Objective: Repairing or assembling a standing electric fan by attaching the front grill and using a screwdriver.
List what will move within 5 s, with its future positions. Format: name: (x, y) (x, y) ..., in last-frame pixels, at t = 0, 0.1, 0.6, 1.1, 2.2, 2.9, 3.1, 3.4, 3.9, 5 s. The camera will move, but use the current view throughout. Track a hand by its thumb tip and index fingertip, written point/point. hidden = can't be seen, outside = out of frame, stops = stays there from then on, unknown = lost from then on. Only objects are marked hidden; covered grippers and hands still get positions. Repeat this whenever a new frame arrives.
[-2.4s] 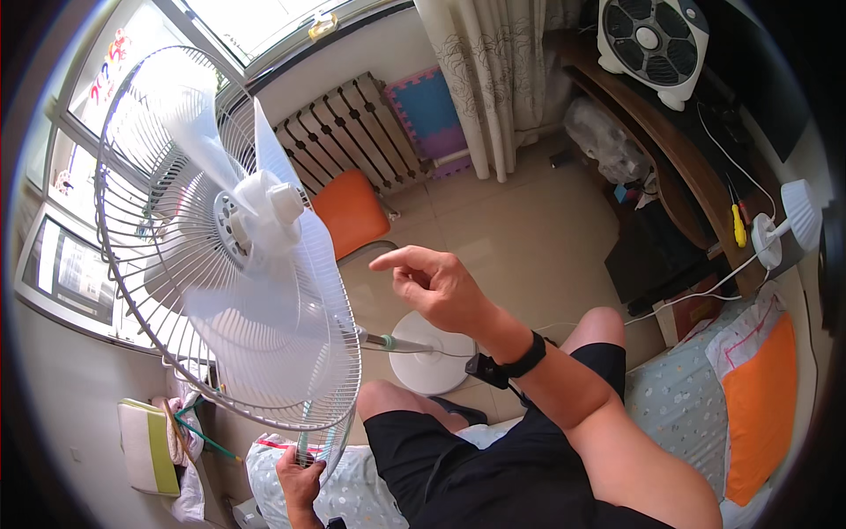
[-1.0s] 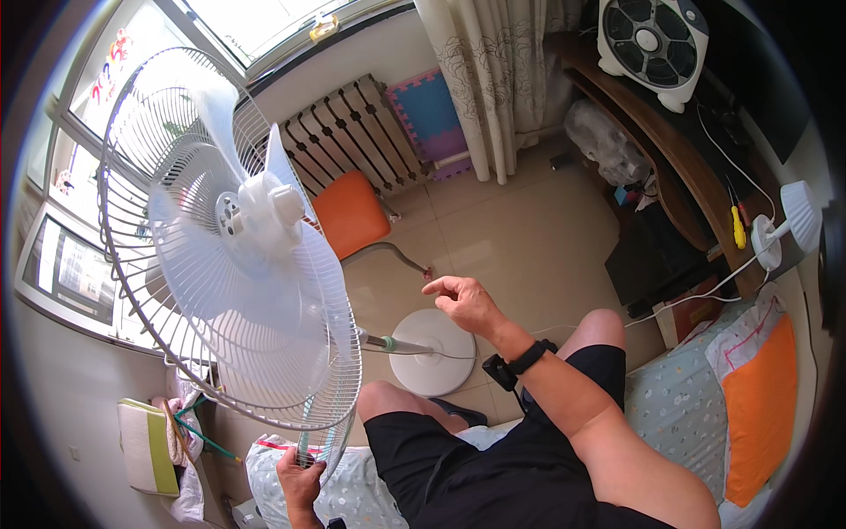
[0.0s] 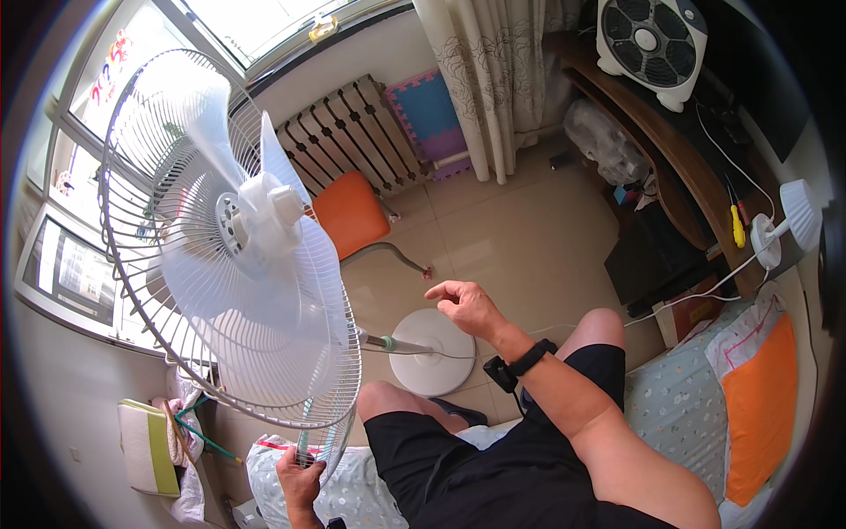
white standing fan with blue blades: (254, 224) (254, 224) (254, 224) (258, 230) (292, 221) (422, 206) (405, 223) (385, 231) (334, 309) (334, 309)
white wire front grill: (324, 417) (324, 416) (323, 418) (319, 419) (317, 405) (320, 401) (324, 412) (328, 419) (337, 459) (505, 451)
pale green rim ring: (309, 413) (309, 413) (309, 414) (307, 412) (307, 396) (307, 386) (313, 404) (321, 407) (344, 440) (489, 466)
left hand: (322, 464)/(311, 462) (323, 464)/(311, 462) (323, 464)/(311, 461) (319, 468)/(310, 462) (311, 457)/(305, 449) (307, 450)/(295, 448) (314, 457)/(303, 452) (323, 459)/(312, 456) (328, 503)/(320, 502) outside
right hand: (444, 303)/(431, 297) (445, 304)/(432, 298) (414, 328)/(403, 320) (346, 349)/(332, 303) (354, 335)/(347, 322) (407, 284)/(420, 266) (394, 288)/(415, 262) (395, 295)/(411, 268) (454, 355)/(453, 340) (607, 336)/(578, 313)

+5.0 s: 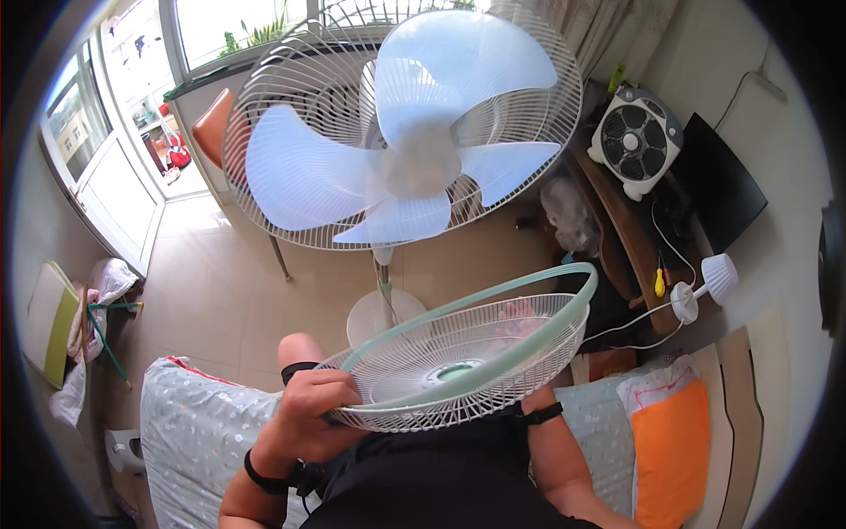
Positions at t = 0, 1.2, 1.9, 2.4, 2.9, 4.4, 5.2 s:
white wire front grill: (453, 372) (554, 381) (528, 416) (501, 397) (432, 332) (439, 292) (448, 289)
pale green rim ring: (463, 337) (507, 284) (454, 172) (522, 140) (448, 137) (406, 151) (392, 110)
left hand: (365, 425)/(354, 411) (363, 464)/(402, 457) (342, 359)/(353, 378) (414, 282)/(406, 317) (330, 223)/(318, 225) (256, 236)/(259, 249) (242, 207)/(248, 216)
right hand: (543, 317)/(521, 299) (559, 302)/(548, 329) (542, 297)/(523, 297) (545, 257)/(520, 257) (531, 219)/(516, 239) (506, 210)/(495, 223) (510, 198)/(499, 213)

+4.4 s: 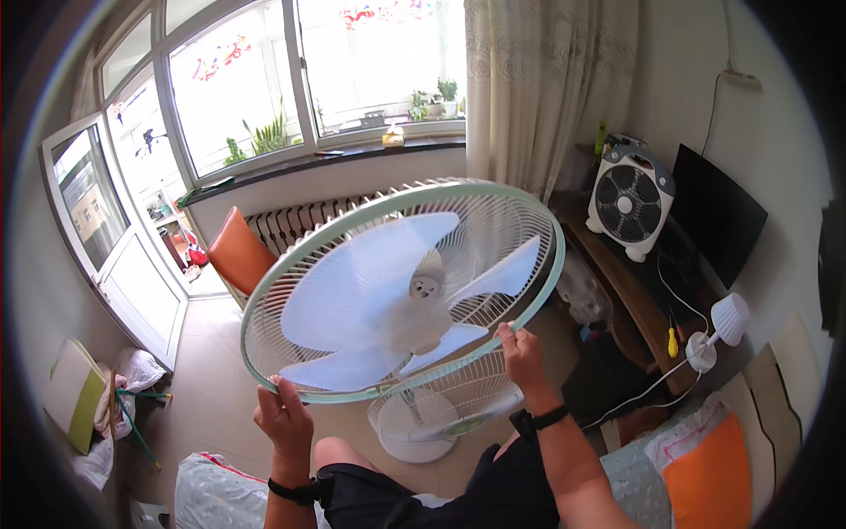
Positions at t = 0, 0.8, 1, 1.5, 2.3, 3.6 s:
white wire front grill: (452, 407) (458, 407) (457, 406) (458, 400) (465, 394) (470, 387)
pale green rim ring: (403, 291) (384, 256) stops
left hand: (281, 380)/(285, 389) (264, 357)/(271, 361) (262, 354)/(270, 360) (263, 357)/(272, 359) (288, 376)/(287, 369) (388, 128)/(371, 124)
right hand: (506, 325)/(499, 336) (507, 316)/(499, 329) (508, 317)/(502, 332) (507, 307)/(502, 321) (505, 298)/(502, 313) (502, 305)/(502, 312)

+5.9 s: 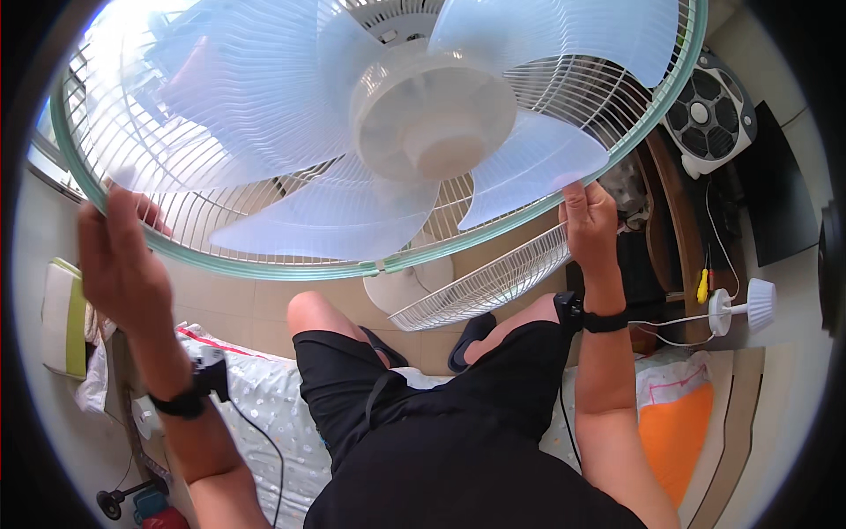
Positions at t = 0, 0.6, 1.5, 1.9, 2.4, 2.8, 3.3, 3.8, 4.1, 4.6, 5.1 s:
white wire front grill: (486, 284) (493, 259) (508, 270) (498, 268) (500, 261) (500, 269) (499, 274) stops
pale green rim ring: (381, 86) (373, 77) (380, 30) (382, 30) (370, 23) (372, 21) (377, 38) (401, 69) (416, 75) (399, 94) (354, 116)
left hand: (124, 198)/(124, 179) (164, 244)/(189, 232) (177, 214)/(203, 199) (141, 185)/(143, 188) (129, 200)/(126, 210) (133, 195)/(126, 203) (184, 239)/(189, 228) (319, 253)/(324, 242) (334, 255)/(343, 244) (340, 255)/(348, 243) (346, 253)/(364, 254)
right hand: (571, 177)/(554, 186) (589, 156)/(570, 158) (599, 175)/(588, 181) (591, 180)/(581, 184) (588, 175)/(578, 176) (591, 179)/(578, 180) (576, 179)/(569, 177) (583, 189)/(575, 184) (583, 194)/(576, 191) (588, 203)/(585, 198) (594, 201)/(588, 196)

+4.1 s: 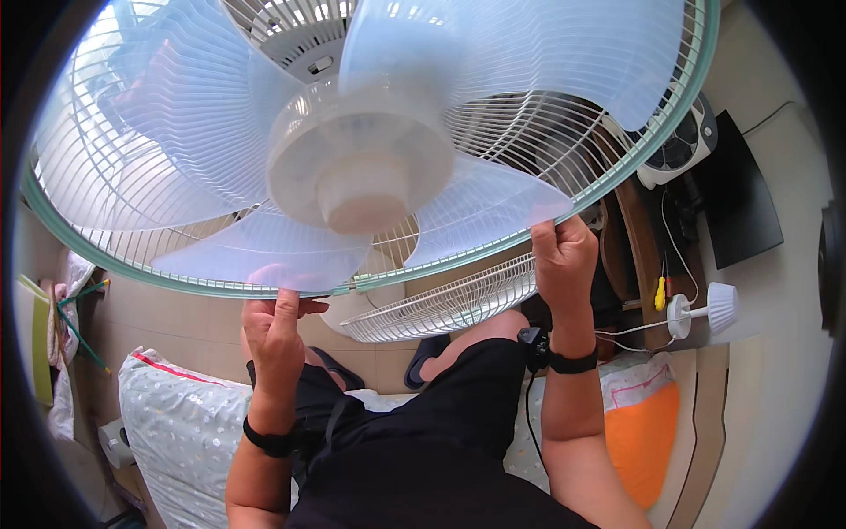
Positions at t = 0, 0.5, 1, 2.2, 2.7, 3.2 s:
white wire front grill: (447, 304) (454, 303) (450, 301) (484, 306) (561, 259) (588, 275)
pale green rim ring: (370, 93) (352, 113) (305, 136) (414, 83) (394, 56) (337, 54)
left hand: (285, 283)/(294, 271) (291, 284)/(299, 270) (296, 282)/(315, 282) (283, 287)/(295, 279) (250, 310)/(240, 278) unknown
right hand: (539, 216)/(531, 212) (544, 224)/(541, 218) (551, 221)/(544, 216) (558, 215)/(559, 210) (652, 148)/(652, 132) (669, 77)/(651, 60)

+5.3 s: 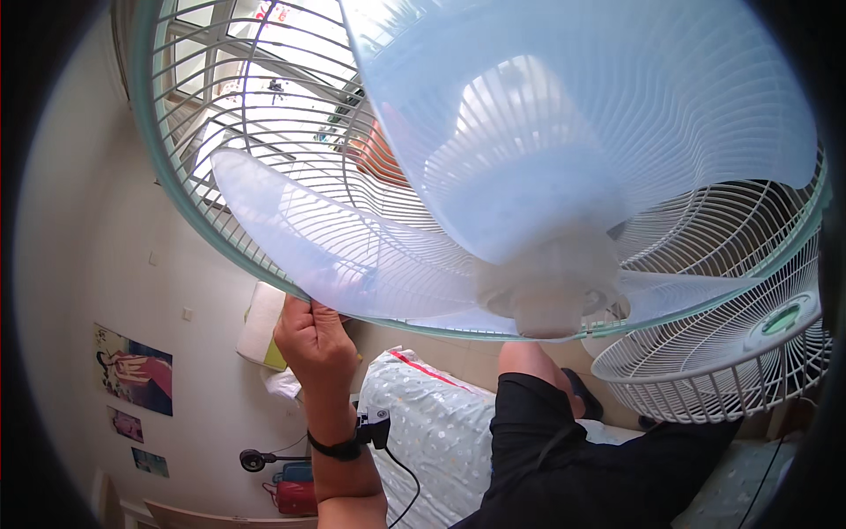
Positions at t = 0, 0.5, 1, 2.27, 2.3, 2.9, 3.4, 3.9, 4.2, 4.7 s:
white wire front grill: hidden hidden (738, 347) (673, 360) (674, 357) (688, 367) (685, 396) (663, 411) (640, 472) (669, 385)
pale green rim ring: (476, 132) (471, 138) (528, 169) (523, 157) (521, 155) (527, 164) (526, 164) (523, 168) (523, 168) (516, 166)
left hand: (321, 287)/(328, 283) (358, 302)/(360, 292) (421, 311)/(423, 296) (490, 335)/(511, 322) (490, 335)/(511, 322) (495, 333)/(509, 323) (504, 339)/(513, 326) (505, 429)/(525, 407) (476, 425)/(505, 418) (312, 294)/(311, 263)

